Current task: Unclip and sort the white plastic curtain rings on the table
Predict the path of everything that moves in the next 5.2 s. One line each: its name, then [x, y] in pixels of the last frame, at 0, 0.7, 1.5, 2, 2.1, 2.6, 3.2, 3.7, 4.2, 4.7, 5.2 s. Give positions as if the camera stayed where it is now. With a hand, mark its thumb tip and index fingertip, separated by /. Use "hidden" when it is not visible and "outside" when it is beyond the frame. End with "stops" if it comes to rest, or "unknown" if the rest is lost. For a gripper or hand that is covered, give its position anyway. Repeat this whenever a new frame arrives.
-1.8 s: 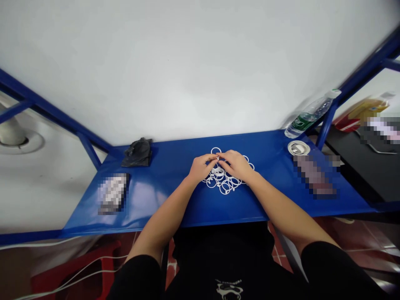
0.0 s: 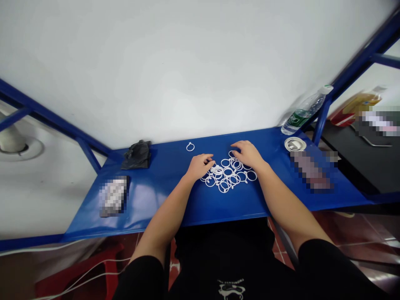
white plastic curtain ring: [190, 148] [204, 150] stops
white plastic curtain ring: [233, 154] [228, 152] [221, 160] [217, 160] [215, 160] [197, 154] [202, 156] [200, 155] [203, 148] stops
white plastic curtain ring: hidden hidden hidden hidden hidden hidden [238, 159] [237, 158] [217, 161] [217, 159] [213, 163]
left hand: [214, 162]/[214, 156] [213, 159]/[211, 147] [218, 162]/[218, 157] [212, 161]/[214, 160] [208, 160]/[212, 160] [196, 151]/[199, 146] [198, 151]/[199, 148] [205, 153]/[205, 148] [216, 161]/[218, 157] [215, 161]/[217, 159] [208, 162]/[214, 162]
right hand: [233, 151]/[230, 148] [229, 149]/[230, 150] [223, 157]/[225, 158] [220, 159]/[224, 161] [218, 161]/[222, 163] [226, 153]/[226, 154] [239, 154]/[239, 154] [238, 155]/[237, 156] [216, 162]/[217, 164] [217, 159]/[217, 161] [213, 165]/[217, 166]

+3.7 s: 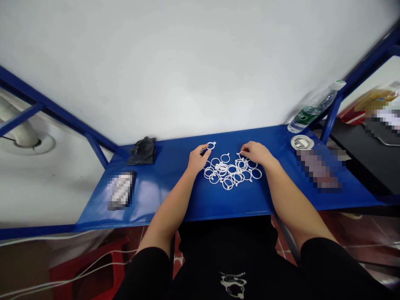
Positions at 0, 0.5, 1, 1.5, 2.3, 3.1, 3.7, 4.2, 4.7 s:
white plastic curtain ring: [241, 155] [221, 157] [222, 156] [218, 159] [223, 146] stops
left hand: [210, 150]/[209, 145] [220, 158]/[222, 154] [220, 158]/[221, 156] [212, 159]/[218, 159] [217, 157]/[219, 156] [219, 157]/[217, 154] [219, 156]/[222, 158] stops
right hand: [242, 152]/[242, 153] [220, 159]/[221, 161] [222, 156]/[222, 158] [217, 162]/[221, 162] [226, 155]/[225, 143] [231, 153]/[230, 155] [223, 157]/[220, 156] [226, 160]/[218, 159] [225, 159]/[222, 161]

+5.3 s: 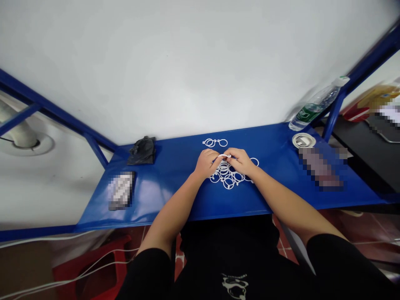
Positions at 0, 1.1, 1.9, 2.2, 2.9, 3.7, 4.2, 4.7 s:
white plastic curtain ring: [224, 156] [204, 144] [217, 147] stops
left hand: [222, 156]/[223, 160] [207, 147]/[205, 142] [216, 160]/[219, 157] [212, 157]/[215, 157] [219, 155]/[220, 154] [220, 156]/[220, 156] [220, 156]/[220, 155] [223, 158]/[222, 159]
right hand: [228, 158]/[223, 160] [223, 158]/[216, 154] [226, 159]/[220, 159] [224, 157]/[218, 155] [225, 156]/[221, 158] [224, 156]/[221, 159] [225, 157]/[222, 160] [228, 158]/[224, 162]

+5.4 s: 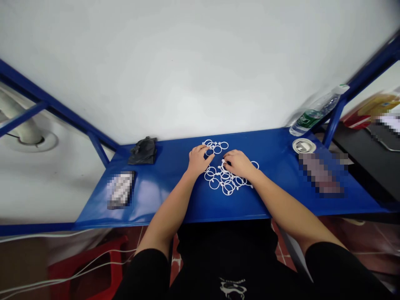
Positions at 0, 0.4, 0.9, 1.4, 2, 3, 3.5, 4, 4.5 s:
white plastic curtain ring: [224, 161] [224, 157] [221, 161] [220, 163] [228, 151] [226, 146] stops
left hand: [213, 155]/[211, 149] [222, 161]/[224, 159] [219, 163]/[221, 161] [215, 163]/[218, 164] [218, 159]/[220, 156] stops
right hand: [224, 163]/[224, 165] [225, 157]/[226, 161] [222, 163]/[224, 167] [220, 165]/[220, 167] [228, 149]/[228, 150] [225, 156]/[224, 154] [225, 158]/[222, 158] stops

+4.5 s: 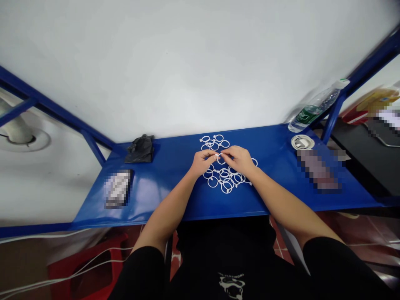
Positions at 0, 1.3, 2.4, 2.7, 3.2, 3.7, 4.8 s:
white plastic curtain ring: [221, 158] [226, 147] stops
white plastic curtain ring: hidden hidden [219, 158] [219, 154] [219, 155] [218, 156] [219, 148]
left hand: [218, 156]/[218, 156] [210, 151]/[211, 151] [215, 154]/[216, 152] [216, 157]/[216, 151] [218, 157]/[218, 152] [216, 156]/[218, 151] [211, 152]/[213, 145]
right hand: [222, 154]/[220, 155] [224, 152]/[226, 154] [220, 158]/[219, 158] [220, 158]/[221, 158] [219, 160]/[218, 164] [220, 158]/[218, 163] [220, 155]/[216, 155]

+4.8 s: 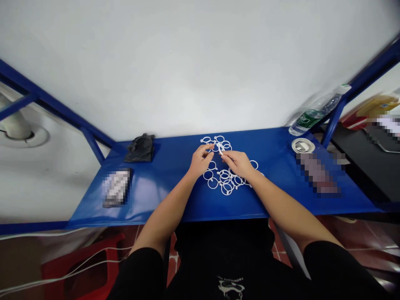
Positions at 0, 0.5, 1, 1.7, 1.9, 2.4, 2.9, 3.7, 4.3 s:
white plastic curtain ring: hidden [212, 164] [215, 162] [220, 158] [221, 158] [223, 158] [208, 147] stops
white plastic curtain ring: hidden hidden hidden hidden hidden hidden [233, 168] [225, 159] [225, 159]
left hand: [212, 152]/[214, 145] [215, 162]/[215, 160] [214, 159]/[215, 161] [217, 157]/[219, 155] [217, 158]/[220, 157] [220, 159]/[222, 159] [209, 152]/[208, 145] [223, 163]/[226, 161] [223, 166]/[227, 165]
right hand: [222, 156]/[217, 156] [224, 154]/[221, 153] [221, 158]/[218, 155] [223, 158]/[221, 161] [224, 158]/[222, 160] [229, 159]/[224, 163] [232, 166]/[227, 165] [226, 155]/[226, 157] [226, 158]/[225, 159]

